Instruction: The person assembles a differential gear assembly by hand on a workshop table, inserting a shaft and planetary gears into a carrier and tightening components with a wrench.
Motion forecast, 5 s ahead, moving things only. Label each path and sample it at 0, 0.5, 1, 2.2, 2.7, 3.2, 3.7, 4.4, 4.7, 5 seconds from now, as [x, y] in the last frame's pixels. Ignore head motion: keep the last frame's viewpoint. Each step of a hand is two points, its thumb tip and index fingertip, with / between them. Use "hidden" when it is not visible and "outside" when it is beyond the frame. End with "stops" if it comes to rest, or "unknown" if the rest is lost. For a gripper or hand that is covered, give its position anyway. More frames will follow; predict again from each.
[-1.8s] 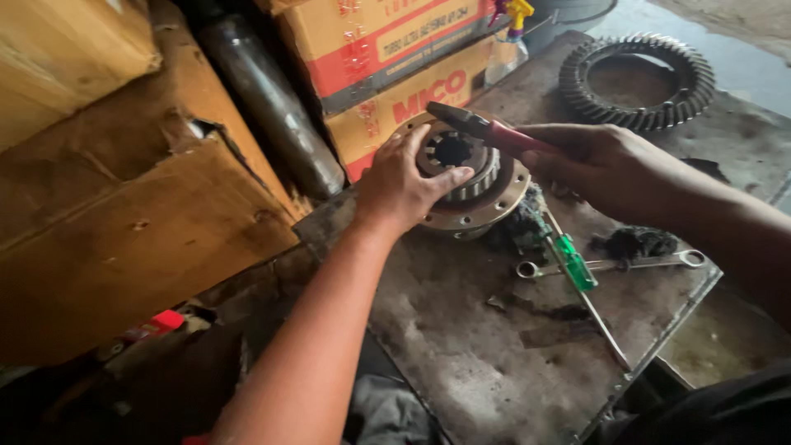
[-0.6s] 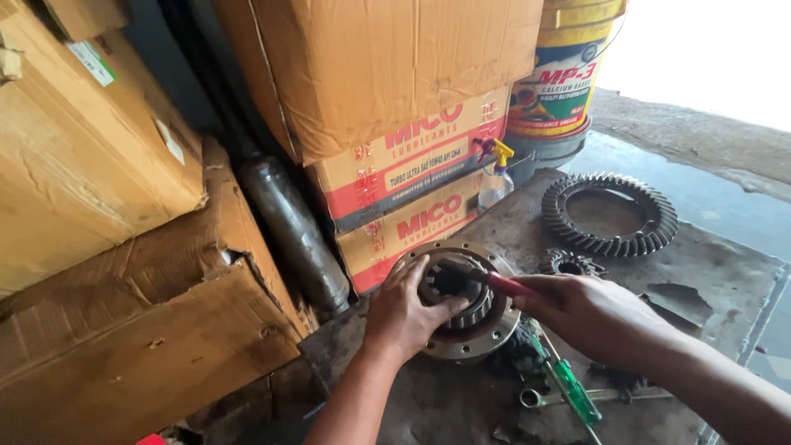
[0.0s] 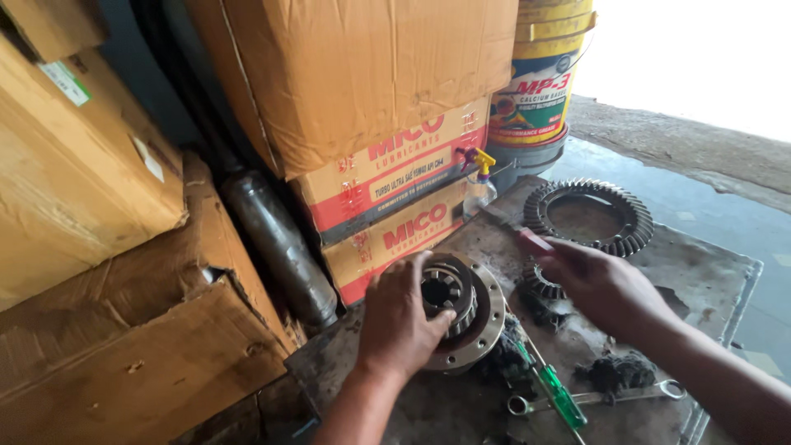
red-handled pliers: [525, 237] [608, 262] [594, 268] [574, 247] [580, 260] [578, 266] [583, 247] [774, 100] [530, 187] [467, 266]
steel ring wrench: [598, 397] [598, 397] [598, 397] [598, 397] [598, 397] [598, 397] [608, 358] [587, 192] [442, 228] [387, 296]
green-handled screwdriver: [549, 377] [549, 377] [573, 405] [560, 439] [525, 429] stops
left hand: [451, 312]/[423, 254] [539, 399]/[540, 388] [575, 368]/[544, 357] [544, 408]/[565, 393] [548, 382]/[522, 385] [556, 354]/[535, 363] [605, 369]/[589, 363] [575, 220]/[567, 204] [423, 248]/[421, 239] [389, 306]/[388, 297]
right hand: [546, 265]/[550, 245] [613, 287]/[617, 283] [596, 290]/[602, 289] [572, 267]/[570, 270] [579, 277]/[579, 277] [580, 285]/[581, 284] [588, 270]/[586, 265] [759, 159]/[711, 142] [531, 229]/[528, 209] [487, 292]/[480, 256]

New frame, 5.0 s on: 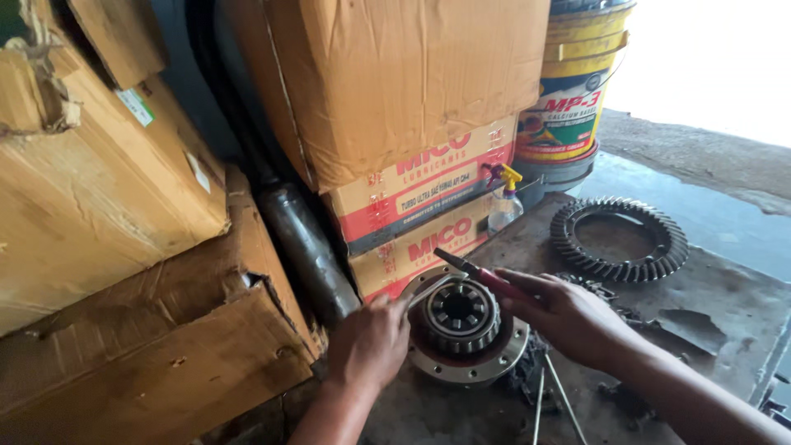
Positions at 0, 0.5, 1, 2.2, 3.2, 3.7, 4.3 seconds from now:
red-handled pliers: [484, 277] [488, 262] [480, 261] [568, 207] [501, 271] [473, 284] [503, 267]
steel ring wrench: [405, 303] [401, 301] [395, 303] [424, 306] [377, 324] [372, 321] [369, 320]
left hand: [406, 312]/[406, 303] [396, 309]/[398, 295] [392, 310]/[395, 294] [418, 315]/[422, 298] [367, 334]/[368, 320] [363, 329]/[367, 313] [363, 329]/[366, 313]
right hand: [503, 303]/[498, 267] [510, 289]/[497, 252] [496, 294]/[494, 257] [593, 269]/[573, 245] [513, 301]/[521, 285] [488, 315]/[491, 293] [503, 301]/[498, 284]

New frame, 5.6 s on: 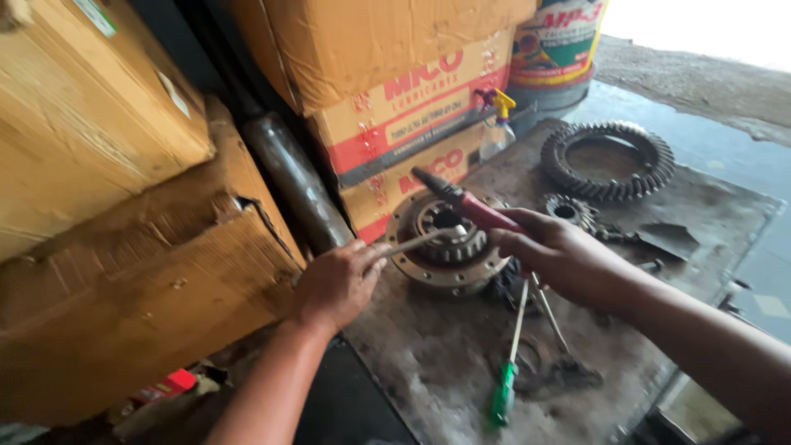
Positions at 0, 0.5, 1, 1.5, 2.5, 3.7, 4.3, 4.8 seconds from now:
red-handled pliers: [472, 208] [473, 239] [486, 244] [515, 201] [498, 208] [505, 179] [503, 216] [523, 177]
steel ring wrench: [389, 251] [389, 254] [390, 256] [386, 245] [405, 229] [408, 234] [406, 234] [384, 223]
left hand: [382, 260]/[385, 246] [385, 262]/[387, 251] [385, 265]/[388, 252] [383, 253]/[385, 234] [403, 238]/[408, 221] [404, 243]/[408, 229] [400, 243]/[406, 229] [380, 234]/[382, 222]
right hand: [494, 237]/[492, 217] [487, 262]/[491, 243] [503, 264]/[507, 260] [523, 233]/[528, 236] [510, 234]/[512, 239] [520, 210]/[518, 221] [508, 231]/[512, 228] [533, 207]/[521, 218]

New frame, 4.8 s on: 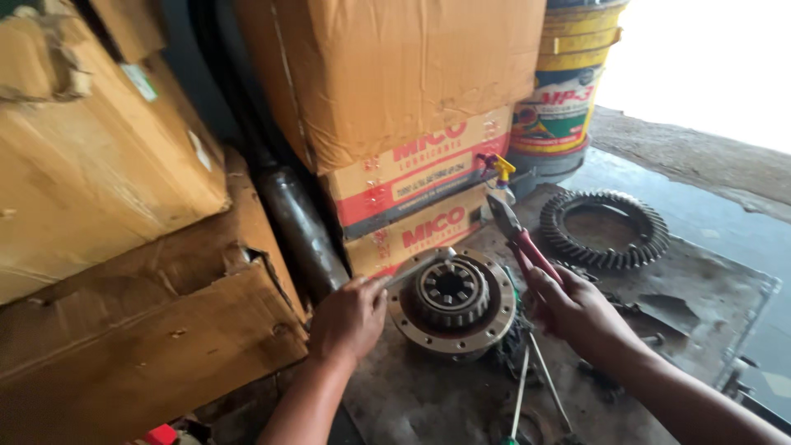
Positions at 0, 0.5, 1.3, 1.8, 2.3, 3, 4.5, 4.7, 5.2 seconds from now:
red-handled pliers: [525, 245] [507, 252] [567, 178] [500, 233] [492, 250] [544, 159] [515, 237] [498, 251] [475, 313]
steel ring wrench: [389, 282] [382, 290] [386, 294] [377, 296] [360, 305] [356, 303] [384, 321] stops
left hand: [385, 293]/[386, 281] [382, 296]/[382, 284] [381, 302]/[383, 290] [377, 301]/[375, 295] [355, 313]/[355, 305] [350, 314]/[351, 303] [379, 329]/[380, 316] stops
right hand: [535, 274]/[524, 283] [514, 277]/[516, 290] [551, 252]/[540, 245] [503, 263]/[506, 263] [500, 282]/[511, 287] [537, 241]/[516, 224] [520, 269]/[515, 276] [506, 284]/[509, 299] [488, 346]/[503, 340]

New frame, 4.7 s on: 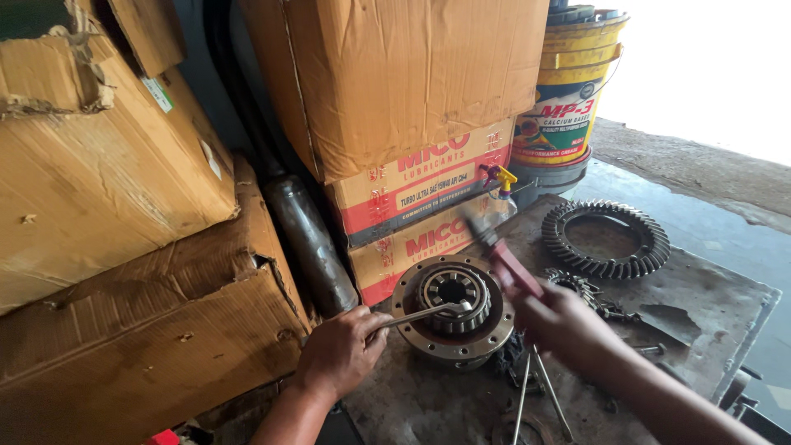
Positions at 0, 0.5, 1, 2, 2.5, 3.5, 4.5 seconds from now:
red-handled pliers: [502, 257] [476, 323] [502, 300] [579, 316] [570, 364] stops
steel ring wrench: [393, 323] [390, 324] [392, 320] [480, 396] [477, 421] [458, 409] [458, 409]
black greasy rag: [512, 360] [512, 360] [512, 360] [512, 360] [511, 354] [463, 297] [448, 283]
left hand: [385, 332]/[384, 322] [386, 330]/[386, 319] [385, 329]/[386, 317] [472, 405]/[457, 398] [471, 393]/[464, 391] [458, 340]/[414, 272] [457, 336]/[415, 269]
right hand: [510, 290]/[512, 305] [491, 350]/[506, 345] [510, 322]/[520, 320] [579, 338]/[593, 333] [512, 361]/[507, 332] [473, 323]/[473, 314] [459, 307]/[447, 291]

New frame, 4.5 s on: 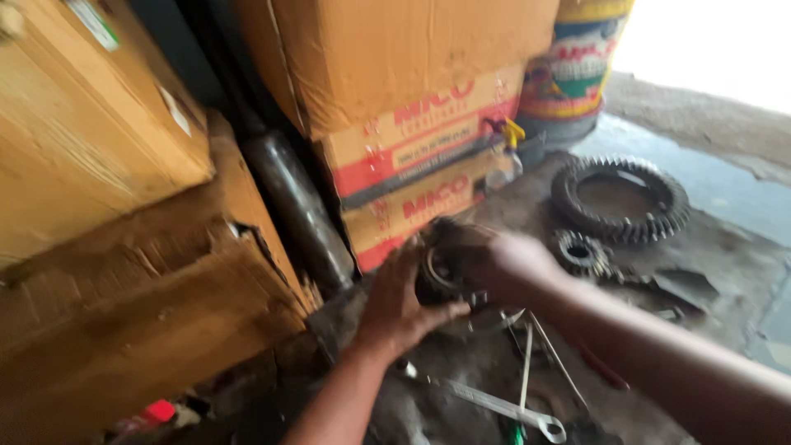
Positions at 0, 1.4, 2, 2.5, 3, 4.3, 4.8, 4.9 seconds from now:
flanged differential carrier with bearing: [455, 278] [460, 275] [458, 282] [464, 292] [498, 298] [491, 285] [502, 283] [500, 282]
black greasy rag: [457, 251] [566, 294] [567, 289] stops
left hand: [463, 307]/[415, 232] [443, 274]/[408, 236] [398, 270]/[405, 271] [407, 275]/[415, 273] [451, 276]/[455, 266] [426, 259]/[451, 263] [444, 260]/[460, 261] [447, 260]/[465, 262]
right hand: [466, 275]/[452, 258] [573, 307]/[560, 287] [497, 247]/[494, 260] [506, 257]/[505, 264] [545, 267]/[551, 261] [488, 273]/[516, 227] [512, 255]/[532, 225] [507, 254]/[527, 225]

